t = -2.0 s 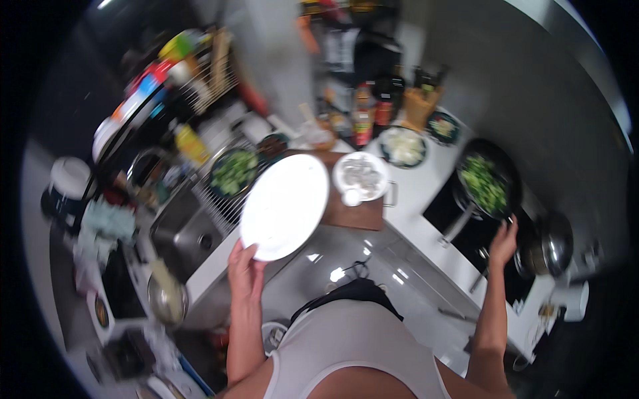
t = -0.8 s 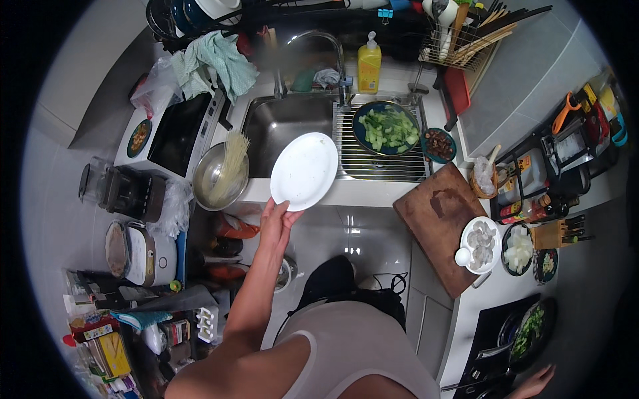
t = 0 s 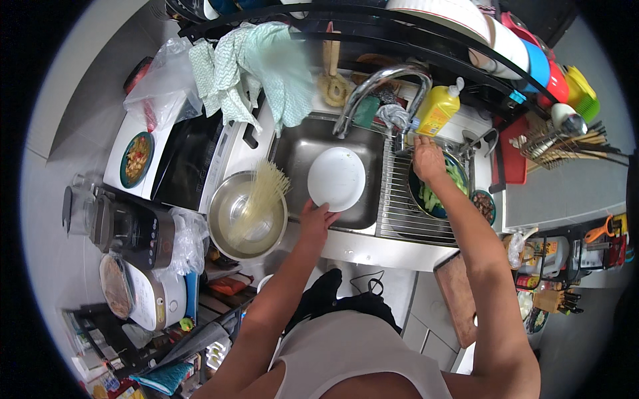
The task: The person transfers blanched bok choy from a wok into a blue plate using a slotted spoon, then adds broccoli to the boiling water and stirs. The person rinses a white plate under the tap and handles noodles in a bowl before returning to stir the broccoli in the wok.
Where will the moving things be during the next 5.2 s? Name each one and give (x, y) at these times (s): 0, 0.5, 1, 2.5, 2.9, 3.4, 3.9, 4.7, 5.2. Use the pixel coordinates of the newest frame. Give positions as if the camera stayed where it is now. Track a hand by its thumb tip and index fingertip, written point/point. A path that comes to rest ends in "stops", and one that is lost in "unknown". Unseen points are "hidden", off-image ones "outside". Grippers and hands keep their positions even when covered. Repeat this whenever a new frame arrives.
white oval plate: (336, 180) (329, 162) (332, 158) (329, 157) (348, 163) (335, 171) (338, 179) (339, 188) (346, 192)
left hand: (328, 204)/(323, 195) (329, 182)/(320, 175) (328, 177)/(322, 170) (325, 184)/(319, 177) (333, 190)/(331, 182) (325, 190)/(320, 181) (324, 189)/(322, 183) (319, 208)/(319, 197) (316, 202)/(317, 191)
right hand: (420, 154)/(418, 143) (415, 162)/(413, 154) (411, 230)/(414, 213) (424, 250)/(425, 236) (432, 255)/(432, 243) (425, 253)/(425, 242) (419, 235)/(414, 231) (408, 157)/(405, 157) (396, 142)/(402, 145)

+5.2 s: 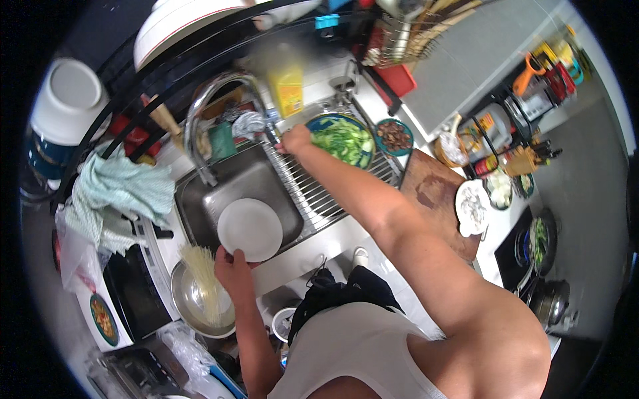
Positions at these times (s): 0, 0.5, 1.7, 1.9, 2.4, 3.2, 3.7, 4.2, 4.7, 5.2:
white oval plate: (250, 229) (288, 234) (454, 212) (440, 207) (441, 227) (330, 295) stops
bundle of pale noodles: (205, 281) (205, 281) (205, 281) (205, 281) (205, 281) (211, 257) (211, 262) (214, 259) (211, 274) (216, 279)
left hand: (239, 251)/(235, 240) (241, 238)/(232, 231) (402, 223)/(398, 216) (402, 219)/(395, 213) (404, 222)/(393, 213) (225, 274)/(207, 270) (219, 280)/(212, 279) (224, 282)/(216, 275) (235, 291)/(224, 284) (242, 299)/(223, 296)
right hand: (275, 140)/(283, 137) (386, 230)/(381, 218) (475, 293)/(472, 285) (476, 292)/(474, 284) (456, 259)/(450, 250) (238, 286)/(248, 279) (226, 277)/(238, 270) (209, 275)/(218, 272) (215, 276)/(214, 265) (214, 276)/(219, 267)

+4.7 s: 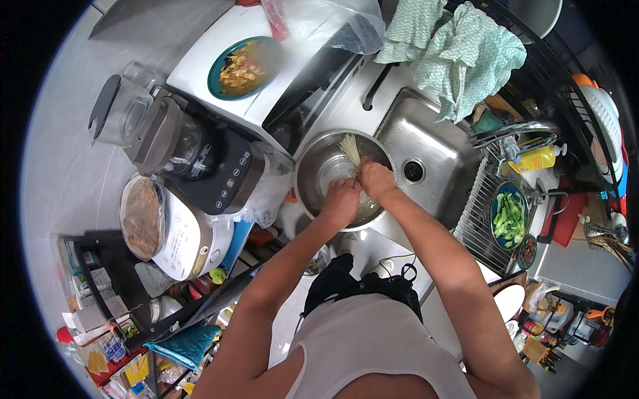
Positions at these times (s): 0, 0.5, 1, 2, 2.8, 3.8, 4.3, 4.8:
bundle of pale noodles: (357, 168) (359, 177) (357, 179) (353, 184) (354, 179) (354, 181) (357, 188) (355, 192)
left hand: (355, 201)/(356, 187) (359, 214)/(346, 192) (344, 209)/(340, 194) (351, 191)/(351, 165) (345, 215)/(337, 197) (337, 188)/(339, 180) (348, 180)/(362, 162) (353, 170)/(361, 159)
right hand: (360, 174)/(366, 166) (358, 172)/(367, 172) (362, 167)/(367, 165) (368, 181)/(365, 175) (360, 173)/(354, 165) (367, 191)/(364, 181) (397, 198)/(395, 188) (415, 208)/(415, 201)

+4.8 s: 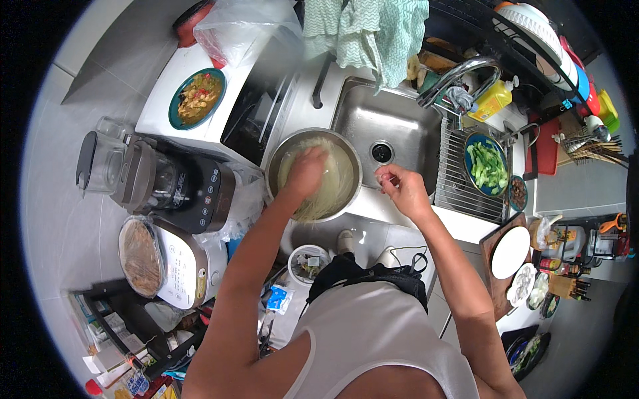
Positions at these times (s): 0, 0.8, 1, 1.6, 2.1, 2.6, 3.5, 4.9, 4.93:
bundle of pale noodles: (326, 184) (339, 178) stops
left hand: (320, 166)/(325, 154) (304, 159)/(309, 148) (310, 144)/(317, 129) (391, 147)/(392, 140) (433, 187)/(433, 176) (452, 205)/(454, 198) (421, 242)/(422, 239) (383, 248)/(381, 250) (384, 248)/(382, 250)
right hand: (385, 181)/(382, 174) (402, 184)/(406, 167) (418, 196)/(426, 178) (449, 239)/(453, 232) (469, 336)/(471, 332) (505, 372)/(497, 379) (508, 383)/(503, 384) stops

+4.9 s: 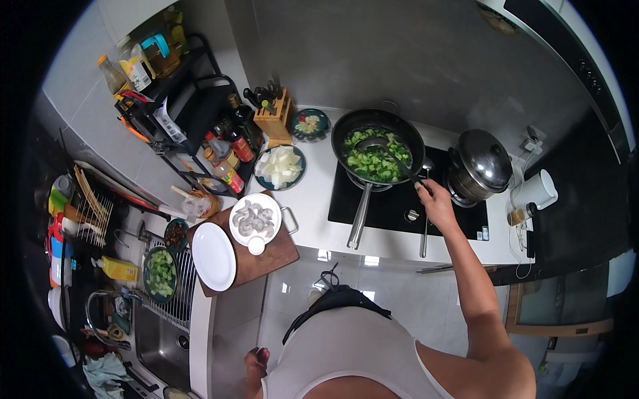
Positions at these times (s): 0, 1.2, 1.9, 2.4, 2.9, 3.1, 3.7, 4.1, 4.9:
black cooking spoon: (393, 159) (399, 159) (402, 151) (420, 155) (408, 167) (389, 164) (413, 158) (406, 159) (398, 168)
right hand: (418, 186)/(419, 187) (427, 181)/(423, 191) (415, 166)/(414, 174) (445, 180)/(448, 179) (427, 190)/(428, 192) (412, 189)/(411, 193) (426, 179)/(425, 183) (417, 195)/(419, 194) (398, 203)/(402, 206)

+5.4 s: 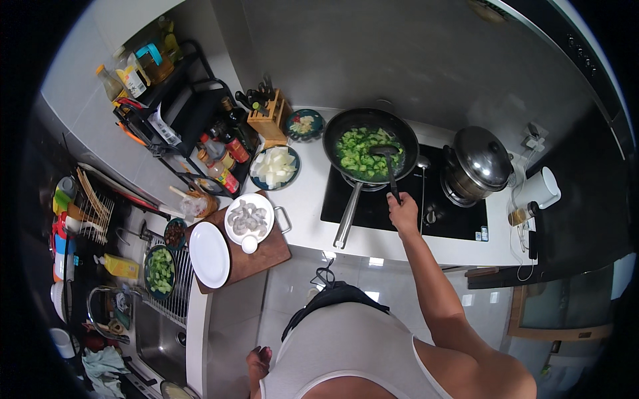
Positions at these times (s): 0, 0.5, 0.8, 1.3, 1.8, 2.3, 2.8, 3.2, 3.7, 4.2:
metal slotted skimmer: hidden (399, 147) (392, 159) (400, 166) (402, 171) (417, 170) (447, 204) (442, 214) (445, 211) (445, 205)
left hand: (258, 349)/(260, 348) (266, 354)/(269, 353) (268, 353)/(272, 353) (272, 355)/(276, 355) (278, 359)/(282, 359) (275, 357)/(279, 357) (259, 347)/(262, 347) (254, 348)/(257, 346) (260, 350)/(263, 350) (265, 352)/(267, 351)
right hand: (385, 193)/(390, 199) (405, 188)/(404, 198) (405, 203)/(403, 214) (409, 213)/(408, 222) (417, 215)/(415, 227) (423, 216)/(421, 226) (443, 247)/(441, 259) (441, 247)/(439, 257) (447, 245)/(451, 250) (448, 240)/(457, 237)

